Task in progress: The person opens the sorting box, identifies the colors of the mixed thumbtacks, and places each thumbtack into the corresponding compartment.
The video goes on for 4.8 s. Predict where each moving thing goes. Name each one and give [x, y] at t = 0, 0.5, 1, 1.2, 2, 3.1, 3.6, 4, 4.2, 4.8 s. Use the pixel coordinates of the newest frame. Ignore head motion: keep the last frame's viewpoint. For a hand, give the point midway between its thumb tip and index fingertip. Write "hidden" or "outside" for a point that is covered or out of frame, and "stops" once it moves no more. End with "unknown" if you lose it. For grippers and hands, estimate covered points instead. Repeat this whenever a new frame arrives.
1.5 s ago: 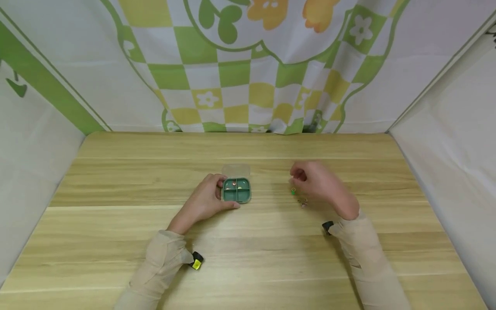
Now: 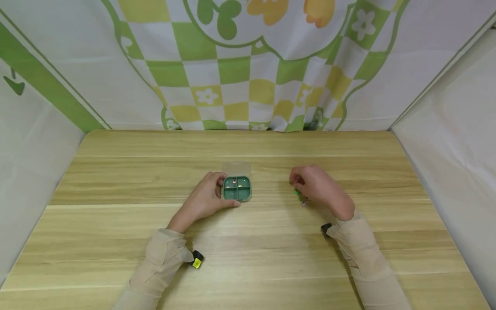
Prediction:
right hand: [285, 184] [285, 183] [280, 176] [275, 176] [252, 179] [236, 181] [236, 182] [241, 182] [249, 180] [280, 177]

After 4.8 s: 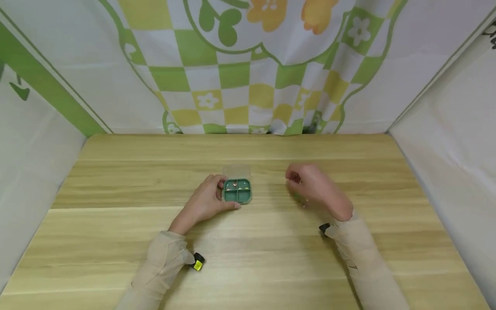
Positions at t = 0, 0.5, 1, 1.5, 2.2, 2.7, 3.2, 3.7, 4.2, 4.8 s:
right hand: [280, 180] [295, 184] [292, 187] [292, 186] [284, 184] [269, 183] [242, 191] [230, 196] stops

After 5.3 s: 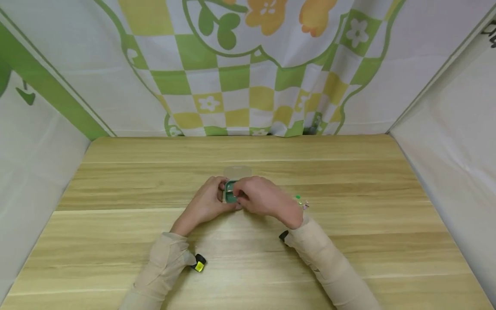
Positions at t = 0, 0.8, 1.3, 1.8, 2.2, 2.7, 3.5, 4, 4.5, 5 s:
right hand: [232, 199] [284, 190] [291, 192] [290, 195] [290, 194] [290, 193] [283, 187] [273, 187] [256, 187] [236, 193]

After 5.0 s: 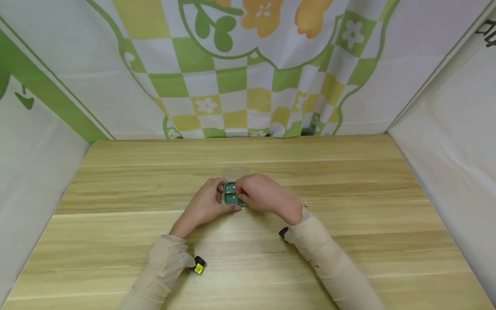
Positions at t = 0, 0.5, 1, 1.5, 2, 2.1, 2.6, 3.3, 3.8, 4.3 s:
right hand: [235, 195] [228, 196] [225, 196] [225, 194] [230, 196] [234, 195] [263, 188] [293, 196] [291, 203] [292, 202]

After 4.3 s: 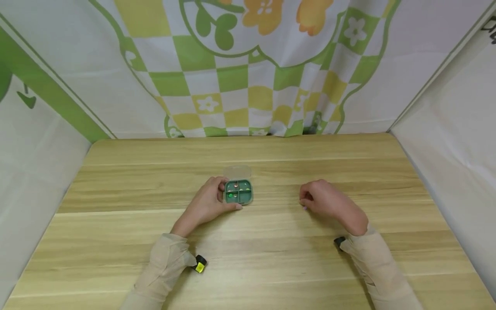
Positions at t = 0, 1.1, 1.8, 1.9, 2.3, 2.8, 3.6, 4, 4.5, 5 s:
right hand: [294, 201] [291, 192] [274, 189] [267, 188] [240, 194] [229, 196] [227, 196] [229, 195] [231, 197] [256, 193]

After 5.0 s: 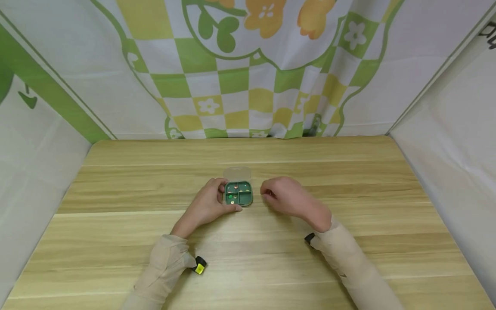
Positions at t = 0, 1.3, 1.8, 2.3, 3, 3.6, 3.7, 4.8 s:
brown thumbtack: hidden hidden [308, 202] [308, 195] [293, 191] [263, 188] [256, 187] [241, 193]
right hand: [256, 195] [299, 201] [300, 199] [300, 194] [287, 190] [258, 189] [251, 190] [237, 193]

